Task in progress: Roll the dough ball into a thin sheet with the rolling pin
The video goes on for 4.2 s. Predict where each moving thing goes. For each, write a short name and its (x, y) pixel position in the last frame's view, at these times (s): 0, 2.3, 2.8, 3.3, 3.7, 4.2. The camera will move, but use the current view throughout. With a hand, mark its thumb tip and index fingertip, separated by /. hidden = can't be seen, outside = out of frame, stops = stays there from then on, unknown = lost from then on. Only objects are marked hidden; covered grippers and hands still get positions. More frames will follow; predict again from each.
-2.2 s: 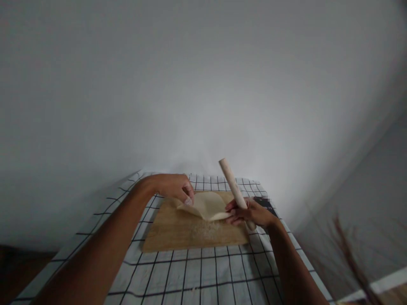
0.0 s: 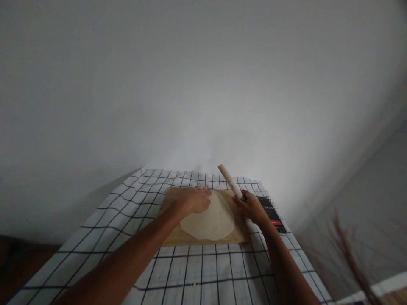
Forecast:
wooden rolling pin: (237, 190) (236, 191) (235, 190) (235, 191) (229, 196) (211, 216)
right hand: (234, 197)/(238, 201) (233, 197)/(235, 198) (233, 197)/(235, 199) (233, 198)/(234, 199) (230, 205)/(231, 201) (213, 223)/(212, 213)

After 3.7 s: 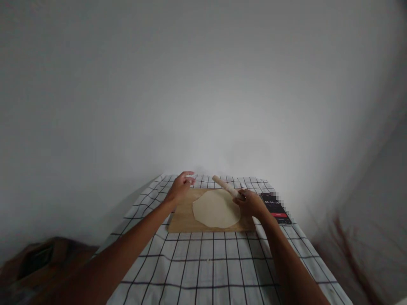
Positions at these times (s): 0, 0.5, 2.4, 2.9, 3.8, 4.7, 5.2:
wooden rolling pin: (234, 193) (219, 210) (226, 197) (226, 207) (225, 224) (230, 229) (217, 239)
left hand: (192, 182)/(194, 175) (209, 203)/(215, 195) (218, 183)/(218, 185) (213, 195)/(215, 189) (212, 210)/(218, 200) (223, 203)/(229, 195) (217, 218)/(226, 207)
right hand: (235, 200)/(237, 197) (221, 215)/(220, 207) (234, 195)/(235, 199) (226, 209)/(233, 205) (231, 221)/(242, 221) (233, 243)/(241, 244) (223, 263)/(234, 258)

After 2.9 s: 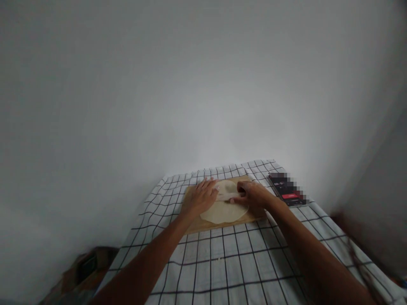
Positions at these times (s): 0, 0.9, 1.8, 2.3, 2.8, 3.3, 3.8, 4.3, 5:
wooden rolling pin: (231, 197) (232, 216) (237, 221) (225, 235) (233, 228) (222, 242) (223, 223) (208, 237) (202, 227)
left hand: (216, 188)/(218, 181) (216, 205)/(221, 192) (226, 195)/(232, 185) (222, 213)/(230, 199) (239, 191)/(242, 181) (221, 215)/(228, 201) (229, 192)/(234, 184) (209, 208)/(217, 195) (227, 199)/(235, 190)
right hand: (232, 201)/(239, 194) (237, 213)/(251, 210) (242, 237)/(251, 236) (234, 260)/(246, 251) (234, 239)/(240, 235) (226, 260)/(230, 253) (222, 234)/(228, 237) (214, 257)/(227, 263) (204, 249)/(204, 256)

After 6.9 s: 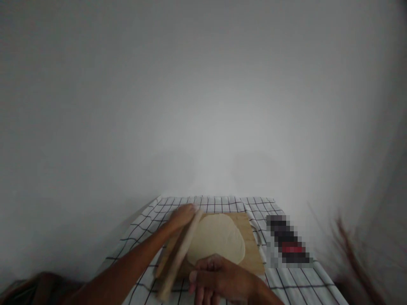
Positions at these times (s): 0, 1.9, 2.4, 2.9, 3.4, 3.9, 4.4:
wooden rolling pin: (185, 245) (246, 232) (250, 233) (247, 233) (244, 226) (250, 258) (248, 268)
left hand: (194, 204)/(194, 208) (258, 217)/(259, 211) (256, 218)/(258, 214) (248, 217)/(252, 213) (226, 213)/(232, 213) (229, 212)/(237, 213) (237, 212)/(245, 213)
right hand: (191, 279)/(191, 297) (257, 238)/(257, 242) (253, 241)/(263, 254) (250, 238)/(259, 244) (245, 229)/(255, 236) (262, 270)/(272, 287) outside/(262, 296)

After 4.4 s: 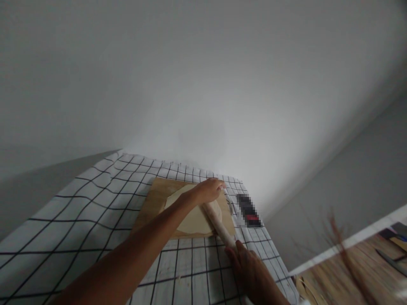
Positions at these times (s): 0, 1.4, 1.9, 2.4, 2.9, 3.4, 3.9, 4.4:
wooden rolling pin: (222, 232) (232, 233) (234, 235) (234, 233) (224, 233) (231, 237) (234, 236) (247, 250)
left hand: (221, 187)/(226, 190) (257, 211)/(255, 208) (264, 212)/(260, 209) (249, 229)/(250, 225) (238, 229)/(245, 215) (250, 224)/(256, 213) (261, 222)/(266, 217) (274, 247)/(276, 245)
right hand: (241, 262)/(229, 251) (240, 257)/(240, 281) unknown

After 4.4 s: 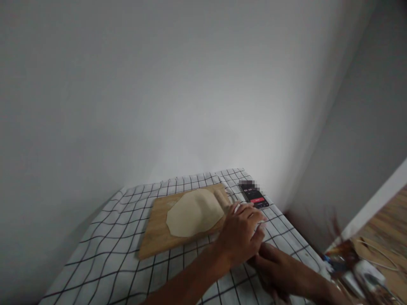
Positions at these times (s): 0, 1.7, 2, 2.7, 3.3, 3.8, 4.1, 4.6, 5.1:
wooden rolling pin: (242, 236) hidden hidden (239, 235) (226, 236) (221, 242) (216, 245) (214, 257) (225, 237)
left hand: (265, 225)/(270, 221) (290, 230)/(284, 239) (286, 227)/(279, 235) (241, 230)/(241, 218) (201, 211)/(201, 211) (218, 206)/(224, 198) (204, 220)/(217, 209) (186, 251)/(198, 232) (217, 206)/(220, 197)

